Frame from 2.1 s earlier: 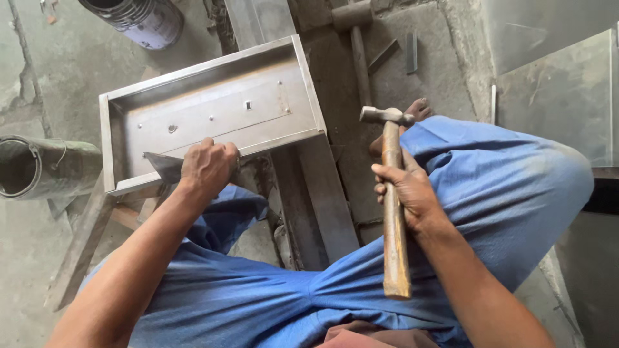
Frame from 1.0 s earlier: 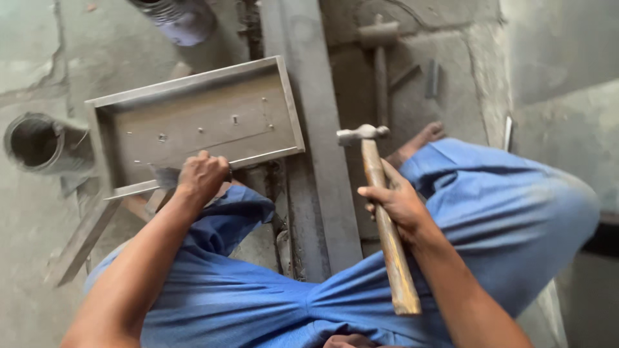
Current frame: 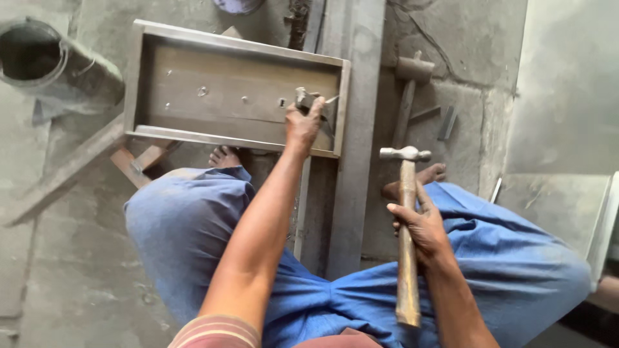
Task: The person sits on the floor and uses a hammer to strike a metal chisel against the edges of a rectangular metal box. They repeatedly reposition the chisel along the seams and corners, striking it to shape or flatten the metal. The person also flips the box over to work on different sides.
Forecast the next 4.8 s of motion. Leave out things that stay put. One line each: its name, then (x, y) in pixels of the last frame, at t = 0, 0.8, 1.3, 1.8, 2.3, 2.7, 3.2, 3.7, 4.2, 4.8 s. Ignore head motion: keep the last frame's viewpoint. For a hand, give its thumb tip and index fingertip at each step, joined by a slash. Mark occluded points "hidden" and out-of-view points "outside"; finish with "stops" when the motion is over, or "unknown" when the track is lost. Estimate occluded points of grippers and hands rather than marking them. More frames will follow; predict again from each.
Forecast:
ball-peen hammer with wooden handle: (407, 230) (313, 46) (356, 63) (357, 25) outside outside outside outside outside (382, 74)
wide-bladed metal chisel: (314, 104) (323, 113) (328, 107) (321, 94) (317, 86) (322, 83) (318, 83) (327, 82) (326, 79) (329, 92)
left hand: (322, 99)/(320, 101) (332, 107)/(329, 107) (334, 105)/(330, 104) (332, 85)/(329, 87) (330, 78)/(327, 79) (332, 78)/(327, 82) (331, 76)/(328, 79) (338, 77)/(334, 81) (338, 75)/(335, 78) (340, 90)/(335, 92)
right hand: (391, 206)/(405, 177) (322, 76)/(287, 41) (321, 66)/(289, 40) (332, 37)/(301, 13) (329, 18)/outside (337, 11)/outside (336, 20)/outside (313, 2)/outside (330, 16)/outside (358, 80)/(316, 47)

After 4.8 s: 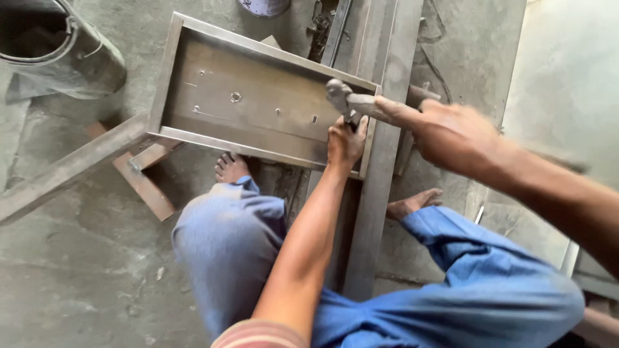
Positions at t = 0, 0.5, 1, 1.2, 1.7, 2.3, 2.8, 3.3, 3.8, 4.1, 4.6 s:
rectangular sheet-metal box: (266, 98) (266, 98) (265, 83) (288, 102) (315, 134) (319, 147) stops
ball-peen hammer with wooden handle: (445, 126) (575, 267) (551, 306) (559, 312) (557, 312) (582, 255) (435, 279) (436, 271) (452, 230) (442, 139) (477, 96)
wide-bladed metal chisel: (352, 116) (294, 138) (237, 141) (219, 121) (256, 126) (313, 193) (333, 211) (332, 211) (328, 187) (334, 146) (340, 111)
left hand: (365, 117)/(357, 117) (277, 110)/(284, 125) (250, 119)/(214, 124) (248, 123)/(230, 99) (270, 129)/(255, 104) (318, 186)/(304, 186) (346, 216)/(336, 214) (345, 212)/(336, 208) (346, 186)/(337, 185) (347, 152)/(333, 155) (351, 119)/(338, 125)
right hand: (416, 125)/(382, 85) (537, 291)/(540, 269) (527, 306)/(543, 295) (537, 310)/(560, 291) (527, 307)/(566, 286) (537, 237)/(533, 219) (397, 243)/(374, 208) (376, 231)/(335, 213) (386, 202)/(343, 171) (392, 142)/(358, 116) (416, 75)/(376, 43)

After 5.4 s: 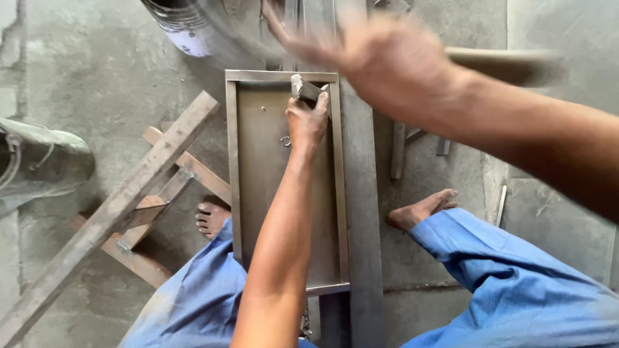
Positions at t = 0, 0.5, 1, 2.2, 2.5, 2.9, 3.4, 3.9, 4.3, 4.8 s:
rectangular sheet-metal box: (287, 181) (287, 181) (287, 181) (287, 181) (287, 181) (323, 172) (403, 220) (412, 167) (329, 183) (291, 172)
ball-peen hammer with wooden handle: (397, 53) (405, 67) (372, 124) (437, 224) (401, 238) (423, 294) stops
wide-bladed metal chisel: (308, 91) (304, 89) (309, 118) (277, 157) (231, 194) (240, 232) (278, 226) (261, 241) (242, 243) (233, 211)
left hand: (322, 91)/(310, 96) (322, 92)/(307, 93) (326, 119)/(314, 125) (245, 132)/(247, 131) (227, 166)/(228, 168) (258, 204)/(264, 198) (268, 179)/(308, 176) (236, 203)/(286, 185) (271, 216)/(263, 209) (250, 194)/(225, 192)
right hand: (336, 29)/(300, 5) (351, 45)/(287, 17) (331, 103)/(266, 76) (414, 203)/(433, 177) (374, 211)/(373, 206) (389, 165)/(390, 140) (415, 238)/(393, 201) (497, 193)/(467, 189) (392, 179)/(386, 176) (388, 161)/(382, 152)

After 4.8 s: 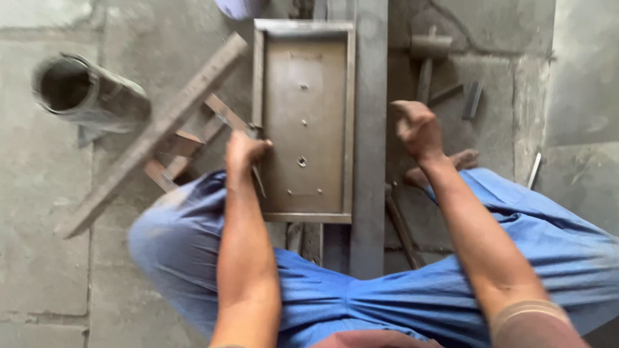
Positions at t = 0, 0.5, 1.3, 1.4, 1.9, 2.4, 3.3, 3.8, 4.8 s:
rectangular sheet-metal box: (305, 122) (292, 127) stops
ball-peen hammer with wooden handle: (401, 230) (400, 240) (419, 136) (394, 159) (309, 190) (259, 130) (335, 22) outside (262, 35)
wide-bladed metal chisel: (255, 158) (249, 142) (329, 176) (333, 174) (345, 175) (338, 168) (333, 89) (322, 65) (324, 117)
left hand: (270, 143)/(251, 142) (244, 103)/(239, 113) (339, 173)/(336, 172) (345, 172)/(337, 177) (355, 177)/(349, 179) (350, 169)/(343, 172) (342, 90)/(333, 98) (339, 67)/(331, 72) (339, 116)/(329, 123)
right hand: (402, 121)/(396, 111) (380, 212)/(386, 211) (425, 88)/(435, 69) (407, 101)/(410, 70) (310, 170)/(287, 145) (291, 139)/(269, 99) (288, 18)/(304, 17) (328, 3)/outside (261, 69)/(228, 37)

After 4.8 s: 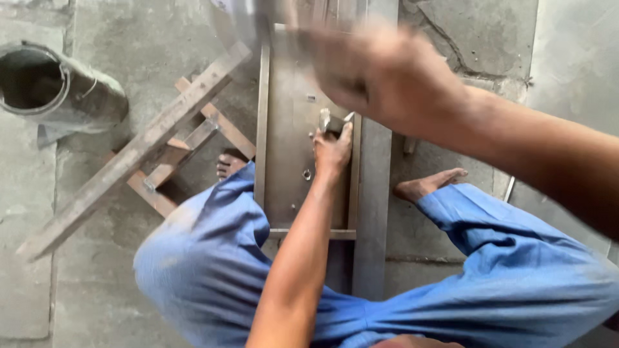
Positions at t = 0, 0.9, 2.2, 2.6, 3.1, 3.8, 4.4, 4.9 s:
rectangular sheet-metal box: (308, 137) (308, 137) (308, 137) (288, 131) (307, 122) (351, 122) (347, 150) (367, 147)
ball-peen hammer with wooden handle: (372, 63) (410, 184) (382, 252) (365, 232) (371, 222) (441, 99) (424, 187) (438, 241)
wide-bladed metal chisel: (333, 123) (331, 174) (377, 196) hidden hidden hidden hidden hidden
left hand: (351, 124)/(335, 128) (349, 174)/(345, 174) (381, 166)/(374, 171) (248, 136)/(221, 140) (263, 138)/(250, 142) (343, 140)/(324, 112) (358, 119)/(344, 112) (376, 118)/(357, 100)
right hand: (330, 88)/(299, 47) (353, 185)/(319, 157) (382, 185)/(368, 187) (343, 225)/(346, 225) (356, 201)/(362, 200) (405, 83)/(427, 44) (399, 169)/(392, 139) (399, 231)/(392, 197)

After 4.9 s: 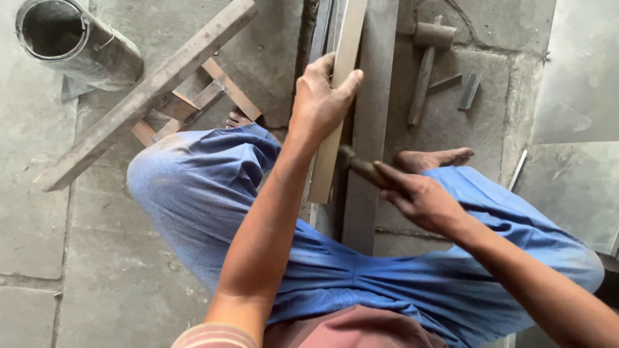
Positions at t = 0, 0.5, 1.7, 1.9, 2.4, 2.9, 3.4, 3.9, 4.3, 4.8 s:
rectangular sheet-metal box: (340, 87) (320, 75) (231, 67) (230, 70) (224, 62) (246, 48) (225, 44) (241, 61) (235, 51) (233, 53)
ball-peen hammer with wooden handle: (416, 196) (428, 247) (371, 154) (366, 155) (379, 176) (407, 207) (397, 221) (400, 184) (376, 34) (375, 46)
left hand: (358, 69)/(344, 54) (307, 75)/(302, 70) (300, 101)/(296, 113) (299, 100)/(296, 113) (303, 101)/(299, 120) (269, 99)/(258, 85) outside (297, 40)/(288, 17) (300, 103)/(302, 33) (301, 105)/(302, 34)
right hand: (385, 196)/(380, 162) (403, 229)/(396, 211) (362, 155)/(366, 118) (358, 156)/(360, 120) (365, 160)/(370, 123) (385, 204)/(390, 174) (373, 219)/(377, 187) (374, 192)/(383, 154) (357, 53)/outside (362, 46)/(386, 9)

